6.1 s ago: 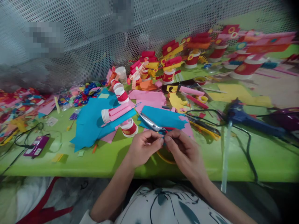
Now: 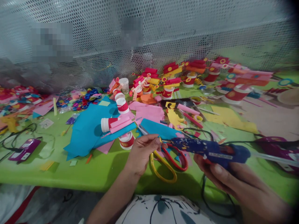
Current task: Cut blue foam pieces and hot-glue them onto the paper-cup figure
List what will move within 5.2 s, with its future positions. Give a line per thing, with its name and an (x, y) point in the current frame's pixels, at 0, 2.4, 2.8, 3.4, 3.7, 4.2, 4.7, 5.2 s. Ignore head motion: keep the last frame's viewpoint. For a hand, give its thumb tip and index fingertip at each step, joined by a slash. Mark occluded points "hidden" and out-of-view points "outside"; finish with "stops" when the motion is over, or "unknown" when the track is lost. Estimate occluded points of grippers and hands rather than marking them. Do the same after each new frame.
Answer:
blue hot glue gun: hidden hidden (260, 140) (232, 138) (228, 141) stops
small blue foam circle with yellow dot: (160, 139) (158, 138) (160, 140) (159, 139) (161, 141) (163, 145) (165, 146) (165, 148)
left hand: (161, 139)/(161, 137) (160, 139)/(159, 139) (161, 140)/(159, 139) (159, 139)/(159, 140) (160, 141)/(161, 143) (160, 145)/(161, 146) (162, 147)/(164, 146) (166, 150)/(165, 143)

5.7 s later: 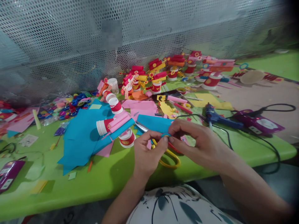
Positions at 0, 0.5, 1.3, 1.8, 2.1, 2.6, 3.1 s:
right hand: (171, 137)/(171, 140) (170, 139)/(169, 141) (169, 137)/(172, 141) (169, 137)/(173, 140) (171, 136)/(172, 137) (172, 137)/(174, 137) (182, 134)/(179, 131)

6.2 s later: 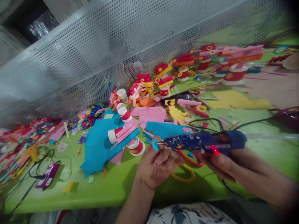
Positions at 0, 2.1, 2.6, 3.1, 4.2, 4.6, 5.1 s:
blue hot glue gun: hidden (285, 114) (244, 120) hidden (242, 136) stops
small blue foam circle with yellow dot: (156, 145) (158, 144) (152, 136) (162, 142) (137, 147) (129, 143) (131, 154)
left hand: (159, 144)/(160, 150) (159, 144)/(160, 147) (162, 141)/(160, 147) (157, 143)/(159, 146) (130, 163)/(121, 155) (99, 169)/(97, 169) (129, 164)/(129, 160)

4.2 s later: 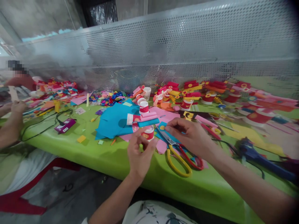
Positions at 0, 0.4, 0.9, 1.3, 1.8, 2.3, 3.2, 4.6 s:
small blue foam circle with yellow dot: (162, 127) (156, 122) (157, 128) (158, 128) (152, 121) (150, 119) stops
left hand: (153, 135)/(144, 128) (132, 127)/(130, 127) (152, 135)/(150, 134) (150, 132)/(147, 137) (148, 118)/(144, 106) (147, 117)/(145, 106) (145, 116)/(144, 107) (145, 116)/(145, 106)
right hand: (164, 127)/(167, 131) (157, 121)/(161, 127) (159, 127)/(161, 133) (161, 127)/(162, 132) (155, 119)/(155, 121) (153, 118)/(154, 121) (152, 114)/(154, 117) (151, 116)/(154, 118)

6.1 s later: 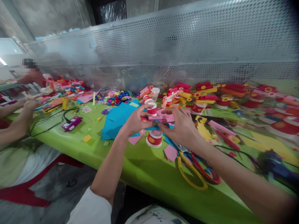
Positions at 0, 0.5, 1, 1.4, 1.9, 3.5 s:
left hand: (158, 125)/(154, 107) (158, 124)/(153, 107) (142, 105)/(150, 107) (151, 120)/(151, 109) (148, 112)/(153, 109) (159, 126)/(156, 108)
right hand: (160, 122)/(162, 114) (162, 121)/(159, 110) (168, 123)/(161, 110) (176, 122)/(174, 116) (165, 121)/(163, 121) (161, 121)/(158, 111)

